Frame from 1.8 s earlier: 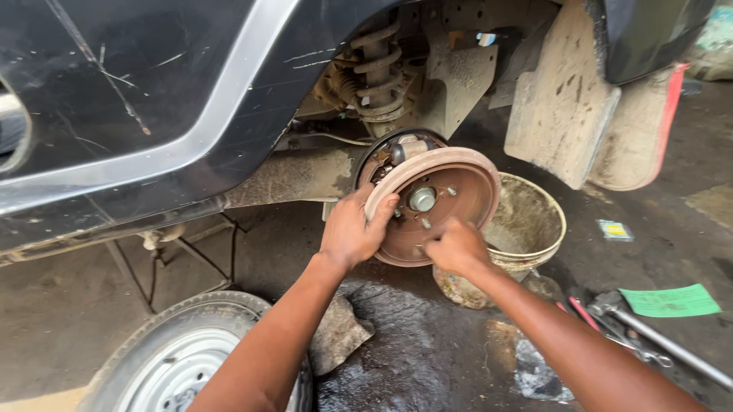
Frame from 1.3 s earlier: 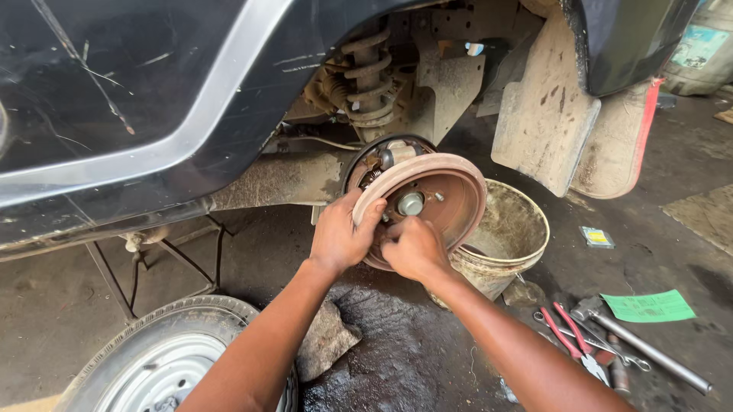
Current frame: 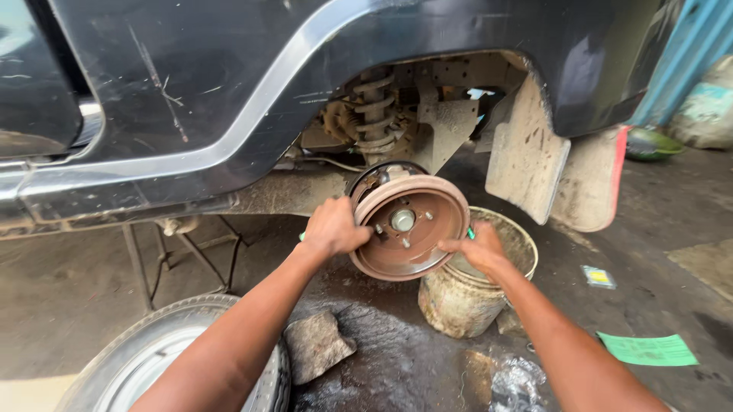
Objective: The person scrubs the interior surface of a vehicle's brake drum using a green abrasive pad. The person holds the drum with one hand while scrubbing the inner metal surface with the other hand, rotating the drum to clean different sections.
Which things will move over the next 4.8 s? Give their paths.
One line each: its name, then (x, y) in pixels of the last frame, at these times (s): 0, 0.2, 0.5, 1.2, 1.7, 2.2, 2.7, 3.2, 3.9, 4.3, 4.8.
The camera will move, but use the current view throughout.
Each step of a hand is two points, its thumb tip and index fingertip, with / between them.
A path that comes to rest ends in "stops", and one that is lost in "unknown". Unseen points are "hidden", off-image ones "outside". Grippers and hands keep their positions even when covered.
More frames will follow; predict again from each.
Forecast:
rusty brake drum: (409, 228) (414, 230) (430, 253) (418, 266) (425, 251) (421, 249) (420, 236) (416, 232) (412, 234) stops
green-handled screwdriver: (471, 233) (478, 233) hidden hidden hidden hidden (495, 214) (486, 206) (484, 209) stops
small green abrasive pad: (302, 237) (310, 231) (328, 226) (317, 237) (322, 235) (318, 220) hidden hidden hidden hidden hidden
left hand: (364, 232)/(350, 223) (363, 230)/(353, 221) (373, 265)/(371, 250) (366, 279)/(355, 262) (377, 267)/(370, 250) (368, 252)/(357, 241) (368, 228)/(358, 215) (366, 231)/(347, 226) (362, 238)/(347, 235) (360, 227)/(352, 220) (358, 224)/(359, 217)
right hand: (441, 247)/(454, 231) (452, 251)/(459, 236) (454, 291)/(457, 243) (458, 298)/(463, 267) (461, 274)/(460, 238) (468, 279)/(467, 251) (469, 257)/(471, 221) (455, 228)/(475, 221) (454, 238)/(478, 227) (456, 236)/(476, 223) (449, 238)/(462, 222)

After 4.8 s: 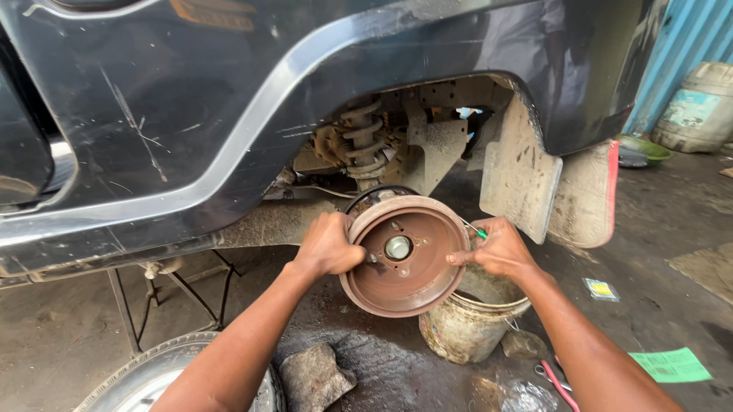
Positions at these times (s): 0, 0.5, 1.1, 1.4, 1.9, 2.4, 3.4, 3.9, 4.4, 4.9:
green-handled screwdriver: (480, 232) (487, 260) hidden hidden hidden (409, 307) (398, 291) (393, 284) (390, 291) (392, 292)
left hand: (352, 252)/(354, 243) (361, 255)/(346, 248) (362, 258)/(342, 252) (361, 260)/(344, 255) (333, 298)/(322, 291) (401, 269)/(384, 268) (365, 225)/(348, 238) (363, 228)/(344, 255) (347, 251)/(346, 270) (335, 289)/(341, 279)
right hand: (447, 261)/(459, 243) (457, 268)/(488, 261) (405, 272)/(391, 267) (397, 279)/(377, 263) (409, 298)/(420, 286) (393, 296)/(384, 248) (416, 287)/(422, 286) (394, 287)/(391, 283) (398, 291)/(395, 294) (398, 296)/(394, 295)

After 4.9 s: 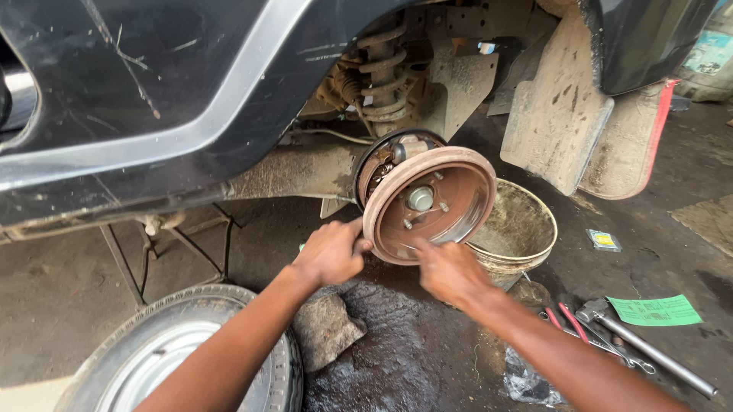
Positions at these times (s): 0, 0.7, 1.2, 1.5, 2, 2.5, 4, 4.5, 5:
green-handled screwdriver: (416, 250) (412, 252) (409, 255) (410, 254) (409, 252) hidden hidden (512, 298) hidden
small green abrasive pad: hidden (303, 248) (305, 248) (304, 248) (304, 250) (304, 252) hidden (336, 260) (458, 263)
left hand: (358, 248)/(362, 236) (362, 245)/(361, 238) (362, 248)/(360, 242) (363, 246)/(358, 242) (364, 247)/(360, 241) (360, 250)/(358, 241) (393, 215)/(368, 214) (421, 246)/(398, 262) (443, 250)/(441, 230)
right hand: (423, 254)/(417, 252) (427, 271)/(413, 256) (407, 257)/(404, 255) (411, 260)/(407, 266) (411, 255)/(410, 255) (415, 255)/(410, 255) (402, 258)/(396, 252) (521, 310)/(514, 287) (454, 258)/(455, 227)

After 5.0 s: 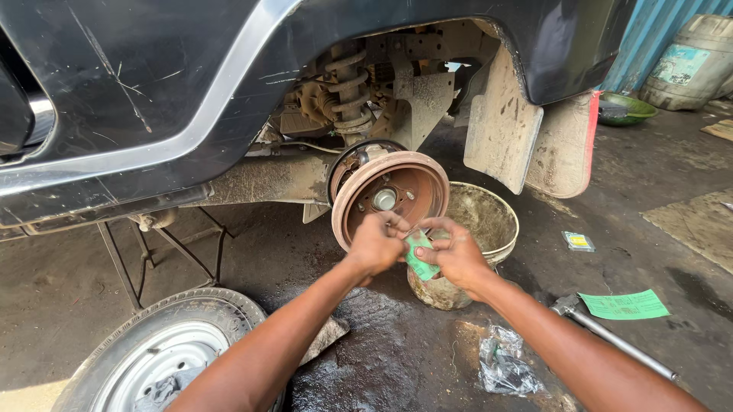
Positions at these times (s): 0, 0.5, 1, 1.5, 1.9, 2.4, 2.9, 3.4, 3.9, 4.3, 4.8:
small green abrasive pad: (421, 256) (417, 249) (413, 243) (389, 252) (390, 246) (391, 238) hidden hidden hidden (416, 221) (413, 229)
left hand: (407, 245)/(406, 228) (396, 235)/(399, 239) (379, 183)/(363, 151) (358, 196)/(360, 165) (356, 198)/(359, 166) (355, 202)/(355, 171) (354, 213)/(338, 200) (366, 192)/(360, 163) (356, 193)/(360, 166) (354, 197)/(362, 164) (359, 197)/(368, 165)
right hand: (416, 251)/(418, 225) (431, 261)/(409, 245) (427, 253)/(416, 236) (414, 275)/(384, 246) (367, 289)/(367, 239) (414, 279)/(386, 228) (386, 287)/(378, 239) (387, 303)/(389, 250) (404, 295)/(386, 243) (429, 264)/(406, 230) (426, 269)/(398, 244)

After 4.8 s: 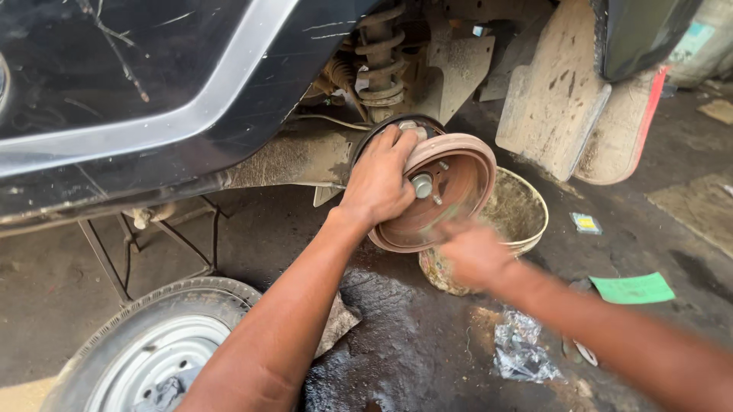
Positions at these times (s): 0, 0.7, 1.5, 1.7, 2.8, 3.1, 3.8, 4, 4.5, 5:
small green abrasive pad: (448, 215) (427, 230) (418, 231) (429, 230) (428, 230) (431, 230) (438, 229) (407, 229) (438, 223) (422, 233)
left hand: (402, 182)/(414, 143) (390, 188)/(393, 155) (392, 189)/(392, 159) (391, 190)/(391, 162) (396, 190)/(398, 159) (406, 188)/(400, 159) (400, 193)/(404, 155) (393, 207)/(375, 188) (418, 174)/(398, 133) (407, 177)/(406, 143)
right hand: (463, 261)/(429, 232) (446, 281)/(414, 227) (423, 251)/(407, 236) (446, 250)/(415, 229) (459, 272)/(416, 226) (403, 272)/(395, 222) (452, 279)/(437, 226) (415, 275)/(399, 221) (462, 261)/(421, 220) (437, 288)/(415, 242)

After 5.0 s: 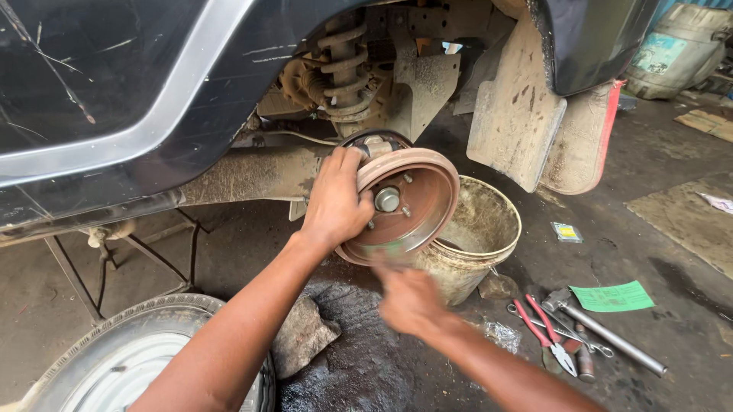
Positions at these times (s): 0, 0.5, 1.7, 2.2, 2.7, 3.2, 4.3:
small green abrasive pad: (389, 248) (379, 251) (394, 242) (400, 240) (404, 238) (393, 264) hidden
right hand: (404, 304)/(383, 257) (396, 309)/(371, 254) (396, 317)/(378, 245) (383, 311)/(383, 269) (412, 292)/(396, 250) (405, 288)/(377, 248) (376, 269)/(368, 258)

